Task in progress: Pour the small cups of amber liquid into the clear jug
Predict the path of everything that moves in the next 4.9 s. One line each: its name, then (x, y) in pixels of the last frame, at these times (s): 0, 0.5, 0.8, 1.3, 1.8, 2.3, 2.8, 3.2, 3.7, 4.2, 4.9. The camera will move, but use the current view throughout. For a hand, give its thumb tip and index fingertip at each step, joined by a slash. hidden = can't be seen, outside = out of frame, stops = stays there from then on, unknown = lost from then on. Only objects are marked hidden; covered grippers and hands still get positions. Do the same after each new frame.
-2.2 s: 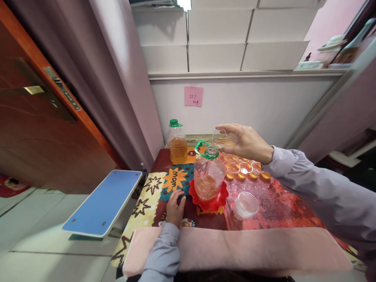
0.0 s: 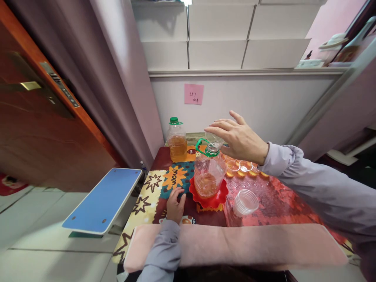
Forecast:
small clear plastic cup: (216, 138) (261, 185) (244, 198) (242, 196) (244, 198) (244, 198) (244, 198) (244, 198) (244, 198) hidden hidden
small clear plastic cup: (264, 174) (264, 174) (264, 174) (264, 174) (272, 167) (277, 164) (270, 159) (267, 157) (276, 170) (248, 197) (248, 198)
right hand: (222, 144)/(203, 132) (254, 187)/(258, 172) (244, 204)/(249, 183) (243, 201)/(243, 183) (264, 165)/(271, 161) (268, 165)/(273, 158) (269, 165)/(267, 153) (269, 163)/(262, 153) (264, 175)/(274, 157) (252, 202)/(249, 184) (253, 168)/(260, 162)

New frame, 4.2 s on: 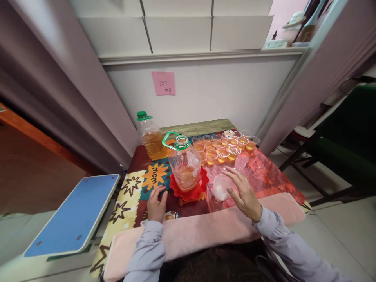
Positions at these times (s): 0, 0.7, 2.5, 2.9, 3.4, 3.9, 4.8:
small clear plastic cup: (234, 153) (235, 154) (195, 135) (195, 134) stops
right hand: (227, 189)/(224, 172) (230, 155)/(237, 148) (188, 144)/(189, 130) (187, 145)/(188, 130) (189, 144)/(189, 129) (190, 144)/(188, 127) (190, 138)/(185, 122)

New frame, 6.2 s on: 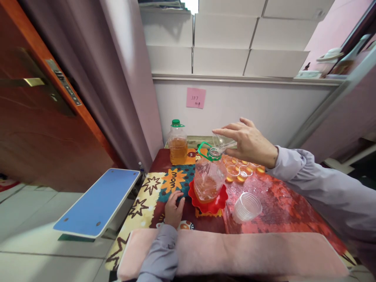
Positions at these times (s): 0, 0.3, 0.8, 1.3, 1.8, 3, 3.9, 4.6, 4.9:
small clear plastic cup: (223, 143) (233, 140) (257, 197) (251, 199) (247, 203) (248, 203) (248, 203) (248, 203) hidden
small clear plastic cup: (245, 173) (245, 173) (245, 173) (245, 173) (245, 173) (247, 169) (244, 163) (277, 183) (259, 197)
right hand: (226, 147)/(212, 133) (232, 147)/(228, 124) (255, 205)/(261, 182) (249, 214)/(254, 187) (240, 219)/(241, 194) (241, 172)/(245, 162) (242, 170)/(234, 159) (272, 187)/(275, 167) (255, 203)/(257, 182)

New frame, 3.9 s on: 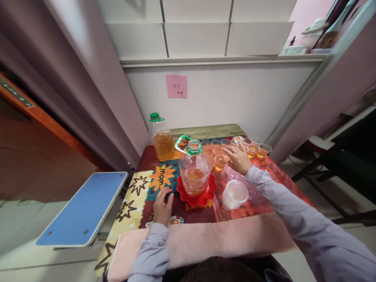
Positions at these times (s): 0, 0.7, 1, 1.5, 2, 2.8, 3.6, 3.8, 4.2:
small clear plastic cup: (231, 153) (259, 172) (244, 187) (237, 190) stops
small clear plastic cup: (220, 163) (220, 163) (220, 163) (220, 163) (220, 163) (224, 162) (218, 143) (213, 143) (210, 141)
right hand: (229, 160)/(221, 150) (253, 178)/(257, 156) (239, 194)/(241, 173) (236, 195)/(236, 177) (234, 168)/(238, 160) (220, 164)/(225, 157) (213, 146)/(214, 133) (207, 147)/(208, 133) (203, 148)/(203, 133)

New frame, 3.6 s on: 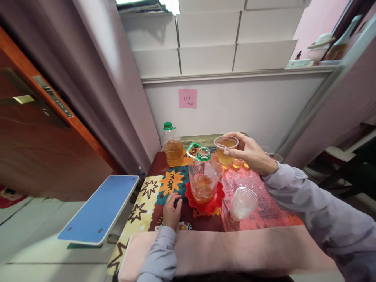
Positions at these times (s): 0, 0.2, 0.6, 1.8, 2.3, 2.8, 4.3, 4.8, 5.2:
small clear plastic cup: (226, 150) (222, 150) (218, 148) (219, 142) (218, 140) (217, 141) (211, 143) (224, 143) (259, 183)
right hand: (222, 152)/(223, 140) (217, 153)/(217, 140) (213, 153)/(213, 140) (215, 151)/(210, 135) (215, 150)/(208, 133) (214, 149)/(207, 132) (213, 149)/(198, 135) (217, 149)/(215, 126) (250, 188)/(256, 168)

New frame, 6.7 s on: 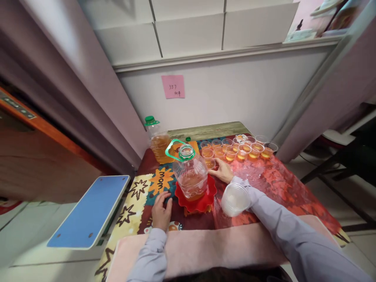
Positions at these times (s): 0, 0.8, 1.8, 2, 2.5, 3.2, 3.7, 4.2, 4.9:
small clear plastic cup: (211, 166) (230, 174) stops
small clear plastic cup: (269, 150) (269, 150) (272, 152) (253, 160) (243, 169) (241, 166) (259, 154) (240, 194) (238, 193)
left hand: (170, 198)/(170, 196) (171, 197)/(171, 195) (170, 197)/(171, 195) (171, 197)/(171, 195) (171, 197)/(171, 195) (171, 197)/(171, 196) (171, 197)/(171, 196) (171, 198)/(172, 196) (207, 217)/(200, 200)
right hand: (206, 171)/(210, 162) (228, 179)/(231, 166) (261, 154)/(269, 147) (246, 165)/(251, 153) (241, 172)/(238, 158) (244, 171)/(231, 160) (248, 164)/(260, 142) (236, 205)/(241, 175) (295, 208)/(284, 189)

